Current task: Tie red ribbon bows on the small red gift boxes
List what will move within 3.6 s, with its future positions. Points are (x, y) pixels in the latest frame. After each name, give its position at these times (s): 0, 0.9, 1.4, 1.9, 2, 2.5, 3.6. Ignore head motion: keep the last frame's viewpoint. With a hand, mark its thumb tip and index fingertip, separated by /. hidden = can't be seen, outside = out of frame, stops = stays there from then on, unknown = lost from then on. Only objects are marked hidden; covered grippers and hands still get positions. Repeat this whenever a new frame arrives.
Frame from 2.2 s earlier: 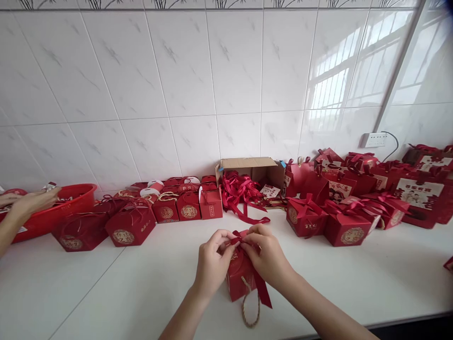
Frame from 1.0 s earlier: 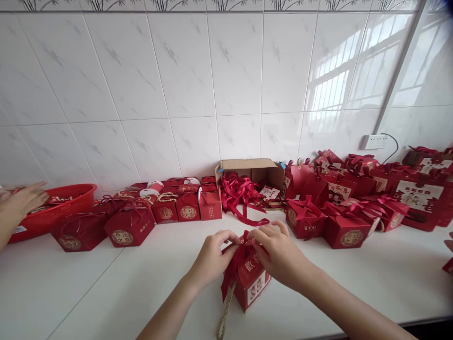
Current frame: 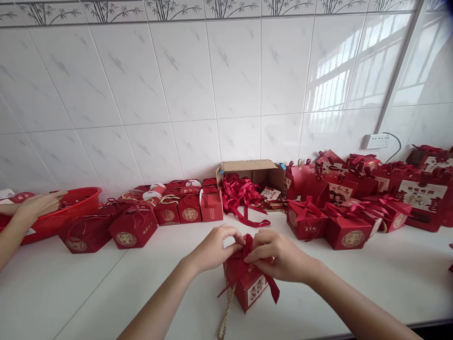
left hand: (242, 244)/(245, 246) (237, 241)/(243, 247) (233, 250)/(241, 254) (238, 256)/(238, 255) (241, 251)/(237, 252) (252, 246)/(243, 253) (252, 244)/(244, 251)
right hand: (254, 259)/(245, 266) (260, 252)/(238, 256) (259, 256)/(242, 266) (255, 256)/(241, 267) (254, 258)/(241, 268) (256, 256)/(245, 267) (264, 240)/(271, 240)

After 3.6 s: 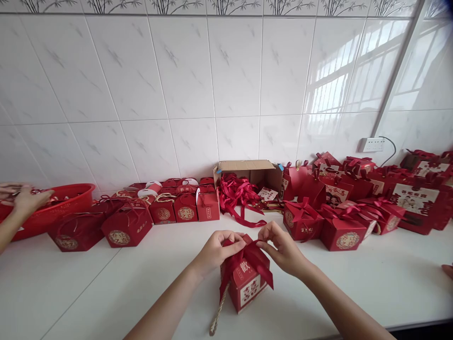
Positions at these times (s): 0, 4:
right hand: (260, 241)/(267, 241) (260, 237)/(256, 230)

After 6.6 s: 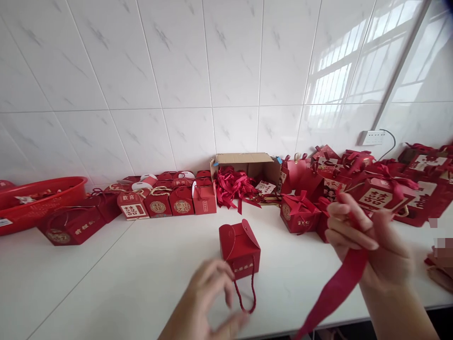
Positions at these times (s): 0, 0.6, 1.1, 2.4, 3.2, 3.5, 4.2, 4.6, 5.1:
small red gift box with red cord handle: (240, 250) (236, 271) (235, 273) (234, 274) (231, 273) (231, 276) (240, 282) stops
red satin ribbon: (343, 279) (287, 258) (284, 261) (263, 266) (263, 227) (260, 281) (261, 289) (263, 288) (261, 285)
left hand: (244, 304)/(227, 311) (233, 258)/(246, 240) (232, 260)/(247, 241) (232, 248)/(237, 252) (217, 258)/(217, 256) (207, 253)/(202, 249) (207, 253)/(205, 246) (217, 244)/(216, 256) (218, 244)/(214, 259)
right hand: (371, 207)/(338, 200) (281, 260)/(271, 257) (279, 261)/(267, 258) (266, 266)/(254, 264) (313, 172)/(297, 185) (228, 240)/(235, 259) (225, 255)/(230, 273) (223, 252)/(234, 266) (227, 251)/(240, 263)

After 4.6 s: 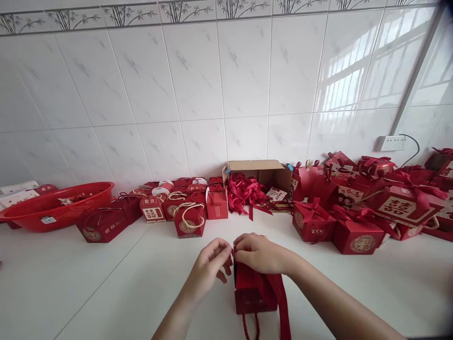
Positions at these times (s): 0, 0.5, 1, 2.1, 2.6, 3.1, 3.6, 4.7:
small red gift box with red cord handle: (256, 284) (255, 283) (255, 285) (261, 279) (258, 276) (255, 293) (255, 292) (252, 299)
red satin ribbon: (278, 291) (276, 287) (277, 292) (227, 274) (229, 267) (251, 266) (254, 265) (239, 248)
left hand: (233, 246)/(232, 257) (234, 245)/(230, 259) (231, 240)/(228, 259) (231, 305)/(238, 286) unknown

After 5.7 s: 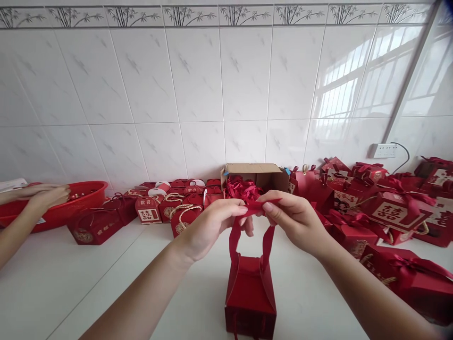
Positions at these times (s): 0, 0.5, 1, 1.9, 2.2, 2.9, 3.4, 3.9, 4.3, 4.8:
red satin ribbon: (251, 209) (249, 216) (254, 235) (251, 273) (251, 276) (255, 275) (263, 266) (254, 266) (249, 269) (262, 253)
left hand: (247, 205)/(248, 227) (244, 203)/(256, 221) (204, 251)/(203, 232) (237, 269)/(232, 266) (235, 272)/(212, 285) (235, 271)/(230, 260) (248, 258)/(240, 237) (235, 267)/(229, 278) (232, 271)/(219, 298) (246, 225)/(259, 248)
right hand: (265, 206)/(254, 210) (269, 210)/(253, 220) (316, 237)/(310, 241) (265, 277)/(258, 263) (273, 266)/(279, 281) (284, 263)/(287, 288) (269, 267)/(261, 256) (261, 262)/(258, 276) (252, 266)/(253, 272) (249, 272)/(254, 287)

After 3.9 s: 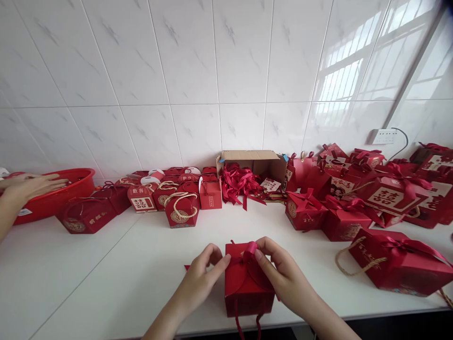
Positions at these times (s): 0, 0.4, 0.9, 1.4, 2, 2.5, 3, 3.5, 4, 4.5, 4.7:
small red gift box with red cord handle: (249, 280) (249, 282) (246, 283) (248, 286) (248, 285) (247, 282) (245, 288) (249, 297) (247, 296) (246, 291) (246, 291)
red satin ribbon: (249, 252) (244, 255) (258, 240) (244, 253) (246, 253) (244, 249) (250, 258) (259, 276) (249, 269) stops
left hand: (229, 254)/(224, 264) (227, 258)/(214, 283) (240, 212)/(254, 235) (239, 255)/(238, 259) (240, 255)/(237, 261) (237, 250)/(239, 251) (240, 257)/(246, 258) (244, 263)/(253, 270) (238, 259)/(246, 265) (232, 258)/(238, 262) (241, 265)/(242, 266)
right hand: (256, 248)/(252, 262) (246, 252)/(248, 258) (244, 258)/(249, 272) (251, 252)/(256, 250) (250, 257)/(247, 263) (248, 251)/(240, 257) (259, 256)/(254, 256) (267, 270)/(262, 255) (258, 255)/(242, 259) (259, 271)/(242, 284) (259, 268)/(242, 284)

